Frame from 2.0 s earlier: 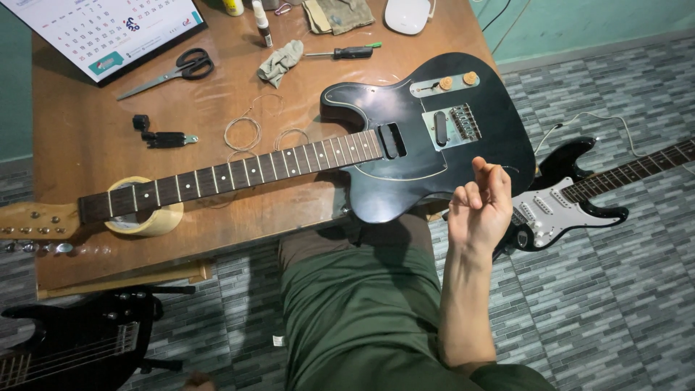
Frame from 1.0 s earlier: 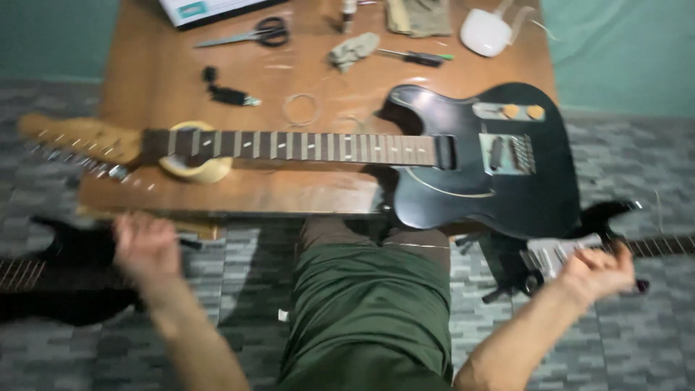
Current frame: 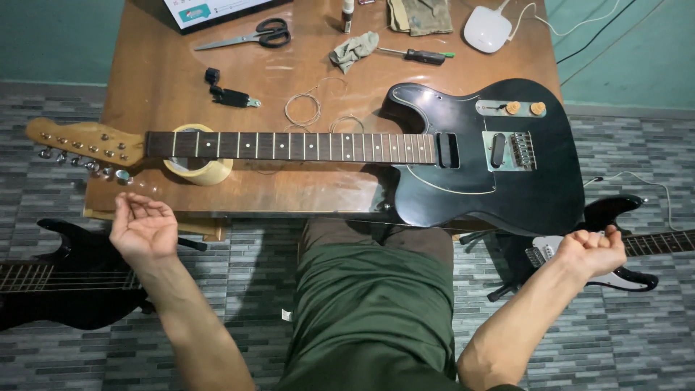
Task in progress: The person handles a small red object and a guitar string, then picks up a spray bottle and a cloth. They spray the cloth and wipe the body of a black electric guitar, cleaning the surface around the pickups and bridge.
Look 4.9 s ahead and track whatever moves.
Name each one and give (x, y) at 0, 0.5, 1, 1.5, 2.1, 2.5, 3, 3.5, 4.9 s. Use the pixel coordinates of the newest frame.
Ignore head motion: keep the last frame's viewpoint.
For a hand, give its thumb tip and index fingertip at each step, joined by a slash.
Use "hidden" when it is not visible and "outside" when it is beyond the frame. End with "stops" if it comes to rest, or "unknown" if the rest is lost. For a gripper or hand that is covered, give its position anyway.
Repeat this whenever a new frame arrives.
thin guitar string with a red tip: (369, 220) (350, 267) (368, 218) (411, 238) (385, 214) (371, 152) (347, 134) (333, 138) (340, 135)
left hand: (121, 199)/(120, 197) (313, 252)/(314, 256) (358, 230)/(361, 226) (415, 248)/(416, 251) (275, 206)/(276, 203) (164, 156)/(164, 155) (134, 128)/(129, 130) (121, 122)/(114, 128) (97, 121)/(96, 131)
right hand: (615, 237)/(614, 236) (571, 248)/(599, 251) (518, 245)/(565, 237) (417, 253)/(416, 246) (522, 196)/(515, 199) (577, 150)/(573, 155) (569, 132)/(566, 138) (557, 142)/(556, 148) (566, 140)/(566, 148)

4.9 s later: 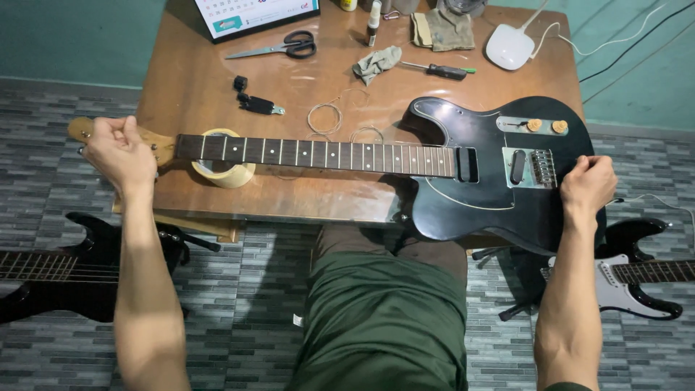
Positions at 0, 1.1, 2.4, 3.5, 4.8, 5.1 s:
thin guitar string with a red tip: (358, 142) (431, 218) (437, 245) (414, 229) (413, 240) (420, 217)
left hand: (130, 119)/(128, 128) (417, 219)/(412, 224) (430, 247)/(429, 231) (379, 239)/(380, 202) (400, 201)/(402, 218) (411, 210)/(409, 232)
right hand: (587, 156)/(586, 165) (667, 314)/(656, 280) (453, 245)/(436, 249) (451, 238)/(434, 241) (417, 258)/(412, 254) (429, 232)/(426, 215)

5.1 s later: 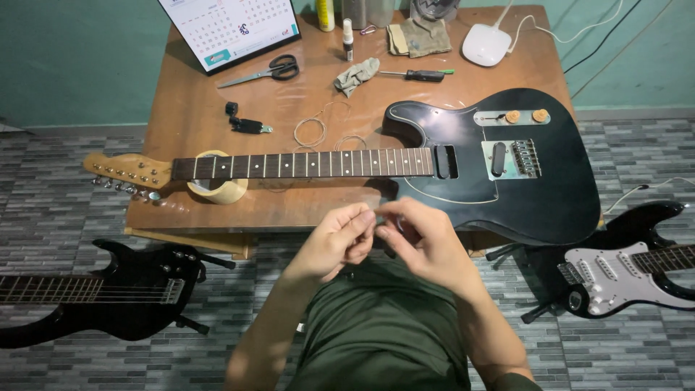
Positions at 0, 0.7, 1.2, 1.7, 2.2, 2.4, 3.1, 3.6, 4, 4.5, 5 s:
thin guitar string with a red tip: (376, 217) (366, 223) (360, 212) (373, 224) (374, 220) (377, 221) (357, 195) (363, 234) (376, 226) (369, 219) (369, 222)
left hand: (370, 212)/(371, 233) (327, 191)/(320, 221) (304, 196)/(304, 218) (369, 218)/(370, 248) (363, 209)/(364, 211) (371, 220)/(378, 236) (280, 191)/(283, 203) (342, 201)/(354, 218) (361, 222)/(365, 242) (360, 215)/(364, 234) (357, 209)/(368, 226)
right hand: (381, 230)/(377, 214) (396, 220)/(393, 224) (407, 220)/(399, 214) (378, 223)/(378, 227) (385, 218)/(384, 225) (382, 219)/(384, 224) (416, 207)/(410, 205) (371, 256)/(362, 252) (394, 208)/(382, 208) (367, 219)/(368, 213) (373, 234)/(369, 220)

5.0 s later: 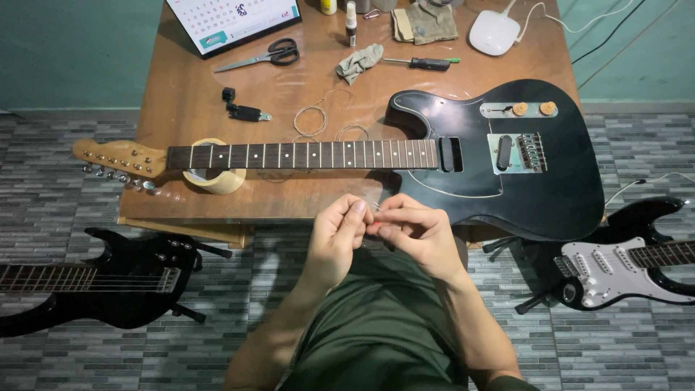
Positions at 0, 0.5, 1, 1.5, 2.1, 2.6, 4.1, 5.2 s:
thin guitar string with a red tip: (372, 217) (373, 217) (375, 220) (374, 222) (380, 223) (374, 233) (367, 216) (364, 232)
left hand: (361, 204)/(372, 221) (362, 203)/(374, 221) (366, 209)/(376, 228) (366, 206)/(376, 227) (364, 211)/(374, 228) (363, 212)/(372, 228) (320, 199)/(343, 191) (320, 194)/(348, 201)
right hand: (377, 230)/(373, 215) (377, 223)/(374, 202) (376, 222)/(368, 233) (378, 242)/(368, 242) (398, 216)/(369, 238) (392, 215)/(376, 226) (390, 212)/(387, 207) (387, 221)/(384, 216)

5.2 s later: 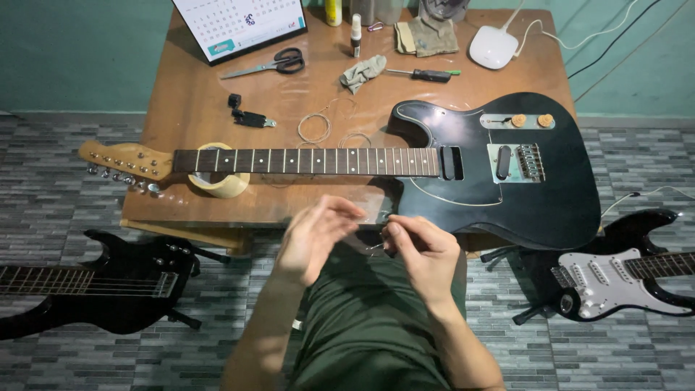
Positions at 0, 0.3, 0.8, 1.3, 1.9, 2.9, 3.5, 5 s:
left hand: (325, 197)/(352, 205) (351, 211)/(379, 231) (353, 239)/(379, 244) (349, 231)/(383, 242) (357, 224)/(365, 237) (347, 216)/(354, 246) (362, 219)/(365, 216) (343, 232)/(356, 268)
right hand: (390, 225)/(387, 220) (386, 230)/(383, 227) (387, 228)/(382, 224) (391, 228)/(388, 223) (391, 222)/(388, 216) (394, 230)/(390, 224) (379, 239)/(377, 235) (398, 228)/(393, 224)

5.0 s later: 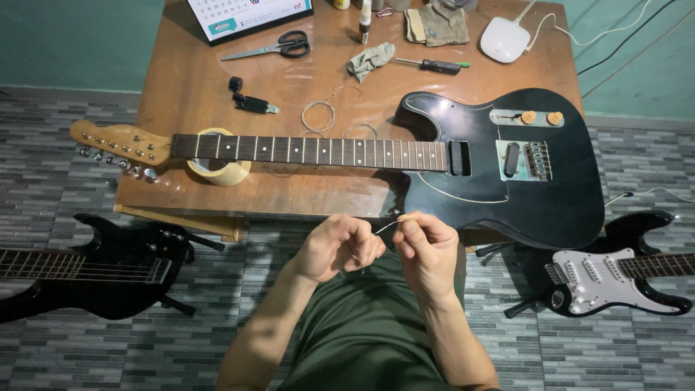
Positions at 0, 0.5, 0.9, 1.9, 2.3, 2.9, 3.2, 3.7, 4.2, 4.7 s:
thin guitar string with a red tip: (382, 234) (382, 230) (373, 226) (393, 216) (392, 217) (383, 215) (380, 215) stops
left hand: (353, 223)/(365, 261) (382, 244)/(365, 253) (353, 207)/(353, 193) (348, 228)/(357, 215) (372, 223)/(361, 208) (353, 212)/(363, 206) (369, 226)/(375, 192) (368, 231)/(384, 208) (365, 234)/(380, 218) (371, 226)/(374, 214)
right hand: (406, 221)/(401, 216) (402, 222)/(398, 217) (393, 227)/(389, 222) (423, 208)/(423, 204) (426, 207)/(426, 203) (401, 216)/(402, 214) (391, 220)/(392, 214) (386, 223)/(388, 218) (381, 219)/(382, 214) (383, 219)/(383, 213)

